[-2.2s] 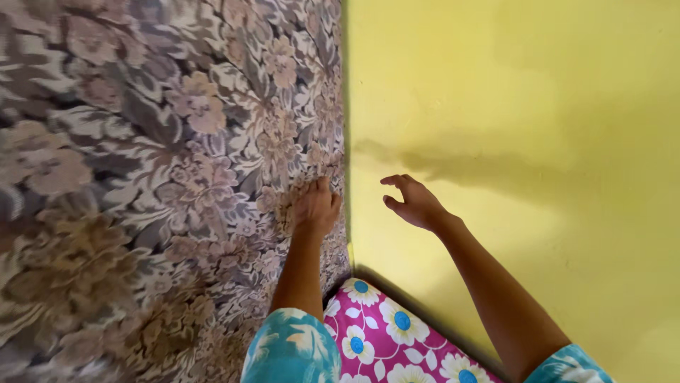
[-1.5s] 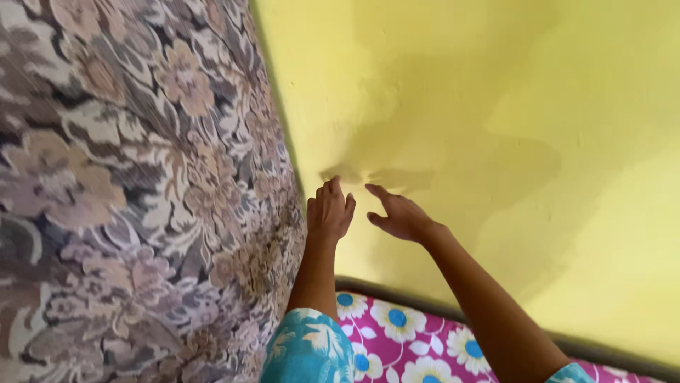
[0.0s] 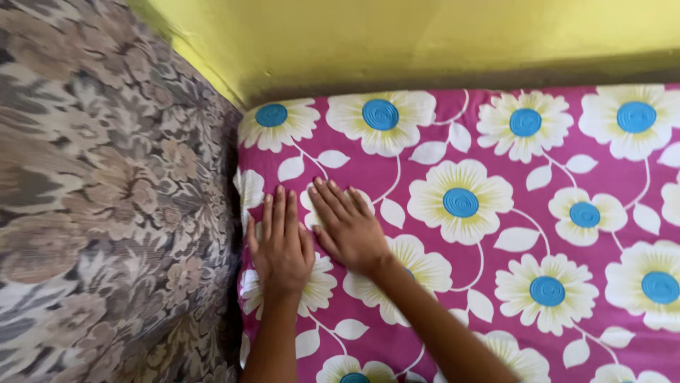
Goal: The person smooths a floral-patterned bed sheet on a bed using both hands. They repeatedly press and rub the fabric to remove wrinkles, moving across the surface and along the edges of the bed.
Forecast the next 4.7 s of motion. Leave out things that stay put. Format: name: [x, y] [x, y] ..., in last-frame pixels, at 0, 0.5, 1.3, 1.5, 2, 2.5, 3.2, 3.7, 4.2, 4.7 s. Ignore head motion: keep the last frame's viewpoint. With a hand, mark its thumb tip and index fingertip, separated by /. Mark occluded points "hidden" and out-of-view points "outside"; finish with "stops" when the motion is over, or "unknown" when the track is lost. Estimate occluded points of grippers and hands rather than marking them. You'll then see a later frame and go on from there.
left hand: [298, 225]/[289, 192] [296, 228]/[285, 195] [298, 230]/[285, 198] [299, 231]/[287, 198] [304, 232]/[292, 200] [302, 234]/[290, 200] [298, 236]/[285, 204] [296, 234]/[283, 202] [292, 237]/[279, 205] [298, 232]/[285, 201]
right hand: [316, 225]/[316, 186] [450, 182]/[484, 162] [439, 174]/[470, 152] [347, 234]/[340, 198] [531, 197]/[570, 189] [417, 236]/[424, 202] [382, 259]/[379, 224] [439, 217]/[460, 191] [531, 219]/[556, 189] [428, 275]/[431, 235]

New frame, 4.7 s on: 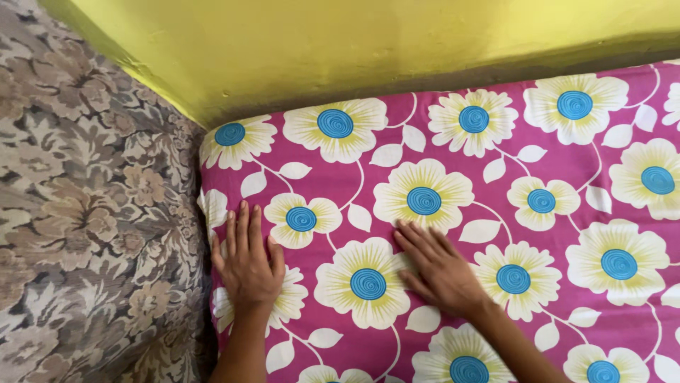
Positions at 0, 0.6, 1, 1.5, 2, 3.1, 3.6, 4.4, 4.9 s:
left hand: [271, 239]/[255, 208] [242, 256]/[223, 226] [227, 244]/[199, 220] [472, 223]/[449, 187] [465, 225]/[447, 190] [449, 228]/[440, 192] [446, 232]/[439, 194] [438, 232]/[425, 196] [439, 236]/[424, 200]
right hand: [408, 268]/[407, 227] [483, 232]/[504, 196] [455, 253]/[456, 209] [522, 237]/[534, 205] [623, 214]/[654, 201] [539, 223]/[545, 191] [474, 267]/[469, 229] [493, 236]/[488, 200] [473, 209]/[480, 173]

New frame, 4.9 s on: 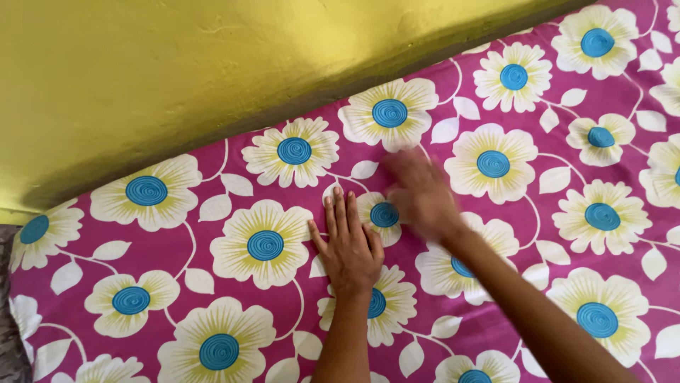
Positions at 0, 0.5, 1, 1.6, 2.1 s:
left hand: [366, 228]/[346, 195] [359, 229]/[341, 195] [365, 229]/[348, 194] [363, 231]/[348, 195] [367, 239]/[365, 196]
right hand: [395, 197]/[394, 159] [502, 150]/[537, 132] [463, 214]/[471, 175] [441, 280]/[430, 239] [566, 216]/[589, 186]

